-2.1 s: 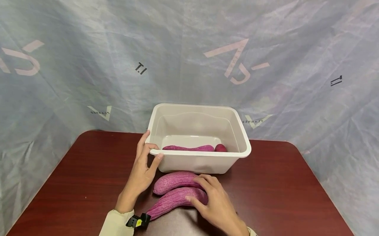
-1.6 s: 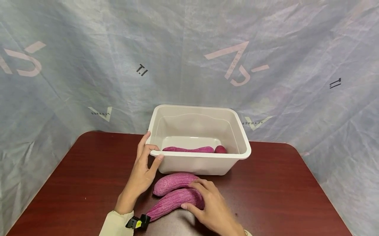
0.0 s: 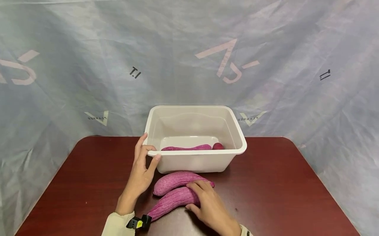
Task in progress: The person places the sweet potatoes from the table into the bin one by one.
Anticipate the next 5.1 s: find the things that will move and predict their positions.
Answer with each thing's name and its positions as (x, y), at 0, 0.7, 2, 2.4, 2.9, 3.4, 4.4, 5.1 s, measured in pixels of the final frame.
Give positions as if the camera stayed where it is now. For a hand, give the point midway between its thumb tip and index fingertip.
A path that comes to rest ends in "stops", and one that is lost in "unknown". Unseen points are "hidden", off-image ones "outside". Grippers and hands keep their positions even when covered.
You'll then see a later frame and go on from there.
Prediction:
long tapered purple sweet potato: (176, 198) (175, 197) (177, 190) (178, 186) (181, 180) (180, 172) (179, 154) (181, 143)
right hand: (187, 197) (188, 196) (193, 187) (196, 184) (200, 180) (200, 171) (201, 155) (201, 144)

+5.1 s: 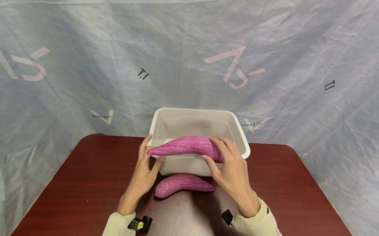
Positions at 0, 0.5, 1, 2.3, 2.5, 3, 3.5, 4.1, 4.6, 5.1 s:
long tapered purple sweet potato: (188, 146) (186, 137) (186, 134) (186, 132) (190, 150) stops
right hand: (206, 147) (204, 139) (203, 135) (201, 133) (202, 132) (206, 138) (211, 155) (195, 174) (186, 180) (182, 185)

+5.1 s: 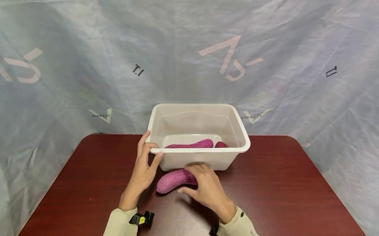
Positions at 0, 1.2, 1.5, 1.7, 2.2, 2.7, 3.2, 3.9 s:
right hand: (182, 180) (186, 180) (185, 179) (185, 179) (185, 178) (186, 175) (187, 175) (191, 170)

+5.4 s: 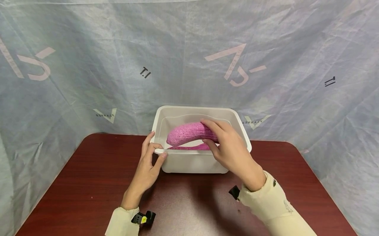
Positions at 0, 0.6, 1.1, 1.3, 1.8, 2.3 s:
curved purple sweet potato: (197, 131) (196, 129) (196, 132) (195, 132) (195, 131) (195, 147)

